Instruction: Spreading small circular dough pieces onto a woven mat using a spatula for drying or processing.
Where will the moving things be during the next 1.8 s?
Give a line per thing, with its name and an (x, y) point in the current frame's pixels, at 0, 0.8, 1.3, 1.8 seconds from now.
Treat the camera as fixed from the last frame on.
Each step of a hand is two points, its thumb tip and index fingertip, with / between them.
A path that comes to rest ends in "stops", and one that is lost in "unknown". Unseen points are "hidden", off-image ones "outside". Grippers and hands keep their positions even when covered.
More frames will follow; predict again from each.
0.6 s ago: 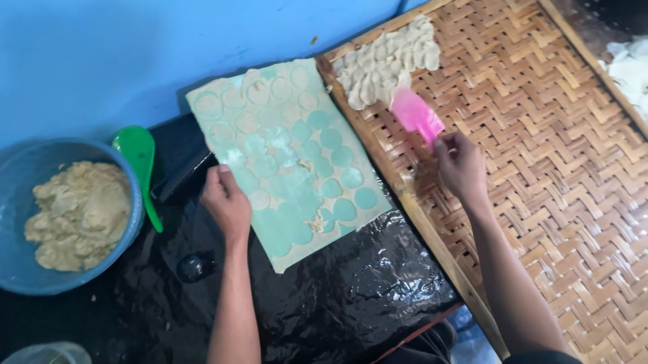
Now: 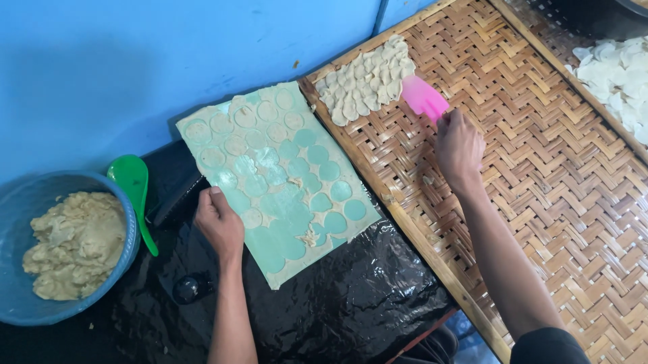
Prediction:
pink plastic spatula: (426, 100) (290, 208) (289, 208) (286, 212)
right hand: (441, 120)/(449, 123) (325, 222)/(329, 217) (323, 219)/(327, 213) (319, 221)/(320, 213)

